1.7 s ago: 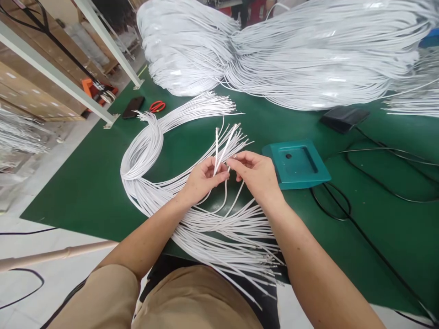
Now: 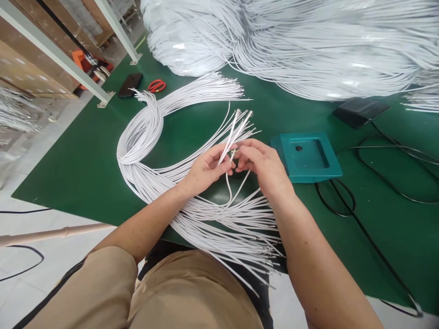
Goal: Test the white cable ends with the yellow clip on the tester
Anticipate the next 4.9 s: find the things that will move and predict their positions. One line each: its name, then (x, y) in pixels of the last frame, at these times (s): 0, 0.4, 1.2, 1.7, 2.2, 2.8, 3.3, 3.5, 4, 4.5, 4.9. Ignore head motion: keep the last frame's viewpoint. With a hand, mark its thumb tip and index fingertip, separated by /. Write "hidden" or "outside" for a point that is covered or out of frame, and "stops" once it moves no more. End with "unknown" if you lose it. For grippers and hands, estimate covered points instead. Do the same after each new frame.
few white cable ends: (224, 154) (221, 150) (219, 153) (213, 150) (213, 151) (212, 155) (216, 157) stops
left hand: (237, 164)/(237, 147) (231, 159)/(231, 150) (229, 164)/(229, 151) (227, 160)/(226, 145) (224, 148)/(227, 146) (226, 155)/(213, 152) (234, 163)/(216, 158) (235, 167)/(218, 160) stops
right hand: (238, 149)/(234, 150) (237, 151)/(234, 159) (255, 151)/(251, 155) (261, 142)/(264, 133) (223, 186)/(228, 198) (225, 161)/(226, 174) (221, 157)/(229, 160) (219, 162)/(230, 159) (221, 155)/(228, 159) (229, 154)/(228, 158) (229, 155)/(231, 155)

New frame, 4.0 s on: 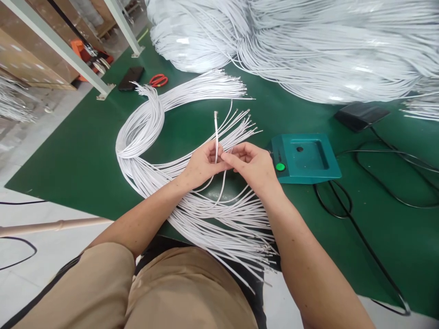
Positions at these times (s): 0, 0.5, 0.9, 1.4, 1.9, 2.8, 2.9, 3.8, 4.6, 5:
left hand: (236, 166)/(219, 157) (236, 165)/(216, 156) (235, 165)/(218, 156) (232, 163)/(235, 148) (230, 162)/(231, 148) (232, 165)/(234, 151) (232, 164)/(233, 149) (230, 160)/(230, 148) (231, 162)/(231, 150) (229, 159)/(230, 146)
right hand: (223, 153)/(230, 157) (230, 152)/(230, 156) (231, 153)/(232, 153) (229, 154)/(234, 158) (232, 145)/(231, 153) (233, 152)/(234, 158) (234, 155)/(235, 161) (255, 155)/(247, 150) (273, 141)/(281, 123) (243, 150)/(236, 151)

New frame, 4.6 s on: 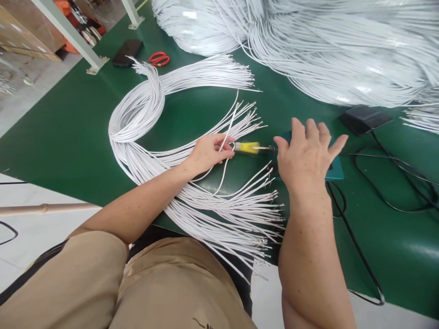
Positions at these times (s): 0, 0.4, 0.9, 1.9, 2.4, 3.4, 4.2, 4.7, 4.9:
few white cable ends: (222, 148) (220, 145) (226, 146) (224, 146) (224, 146) (218, 143) (244, 158) (236, 159) (237, 156)
left hand: (234, 156)/(235, 143) (234, 152)/(234, 139) (237, 156)/(240, 138) (236, 154)/(240, 137) (233, 154)/(237, 139) (235, 152)/(232, 134) (245, 169)/(241, 158) (247, 157)/(237, 145) (246, 157)/(238, 149)
right hand: (281, 137)/(292, 119) (251, 143)/(242, 143) (239, 148)/(234, 146) (251, 144)/(249, 145) (265, 148)/(254, 152) (220, 170)/(217, 175) (254, 136)/(256, 143) (244, 139)/(246, 145) (248, 137)/(246, 147)

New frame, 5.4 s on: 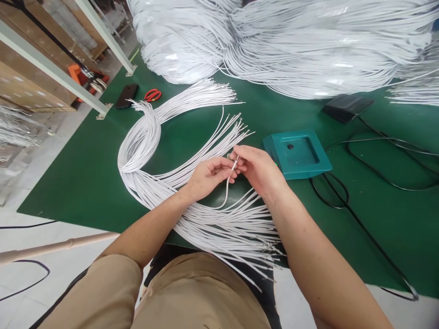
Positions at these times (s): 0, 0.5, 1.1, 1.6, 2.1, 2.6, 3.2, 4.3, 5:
few white cable ends: (230, 174) (226, 169) (221, 171) (223, 171) (223, 171) (223, 172) (228, 181) hidden hidden
left hand: (238, 171)/(236, 169) (232, 165)/(227, 159) (225, 162)/(227, 151) (227, 163)/(225, 150) (225, 166)/(227, 153) (224, 168)/(225, 154) (235, 181)/(231, 171) (249, 288)/(253, 276) (255, 223)/(253, 213)
right hand: (233, 144)/(232, 158) (228, 150)/(229, 152) (229, 152)/(230, 162) (249, 155)/(242, 156) (251, 154)/(245, 159) (263, 143)/(266, 132) (258, 160)/(251, 158) (290, 207)/(276, 202) (278, 211)/(273, 210)

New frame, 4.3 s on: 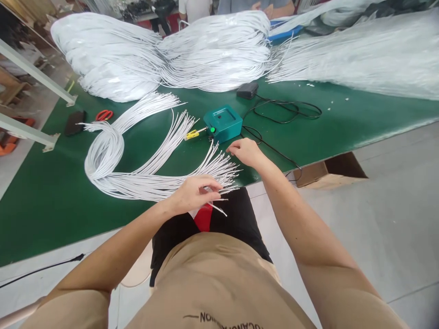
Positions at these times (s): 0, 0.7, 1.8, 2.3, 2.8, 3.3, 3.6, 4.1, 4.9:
left hand: (220, 195)/(222, 192) (216, 166)/(214, 163) (194, 146)/(193, 130) (192, 138)/(190, 126) (190, 138)/(188, 126) (190, 141)/(189, 133) (189, 142)/(187, 134) (190, 143)/(188, 136) (191, 138)/(187, 138)
right hand: (233, 149)/(227, 152) (225, 152)/(224, 155) (212, 158)/(207, 159) (186, 122)/(193, 130) (187, 131)/(189, 135) (199, 131)/(199, 132) (200, 128)/(200, 132) (199, 126)/(198, 125) (210, 137)/(206, 136)

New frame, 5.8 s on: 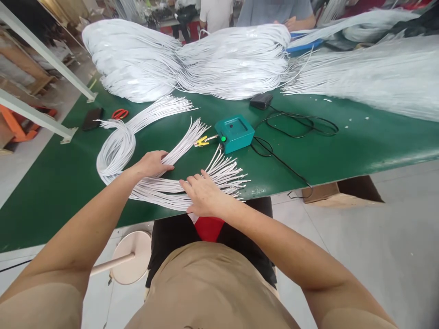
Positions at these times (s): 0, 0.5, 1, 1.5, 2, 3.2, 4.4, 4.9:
bundle of white cables: (117, 178) (116, 177) (125, 182) (127, 182) (111, 182) (117, 176) (105, 169) (107, 178)
left hand: (174, 167)/(169, 159) (169, 162)/(167, 158) (136, 108)/(148, 111) (169, 113)/(167, 104) (183, 218)/(186, 182) (148, 120)/(129, 118) (188, 137)/(195, 126) (199, 125)/(203, 126)
right hand: (186, 210)/(181, 181) (186, 213)/(178, 189) (184, 214)/(178, 194) (175, 201)/(177, 168) (170, 139)/(172, 142) (182, 166)/(185, 167) (170, 122)/(173, 121) (228, 147)/(217, 121)

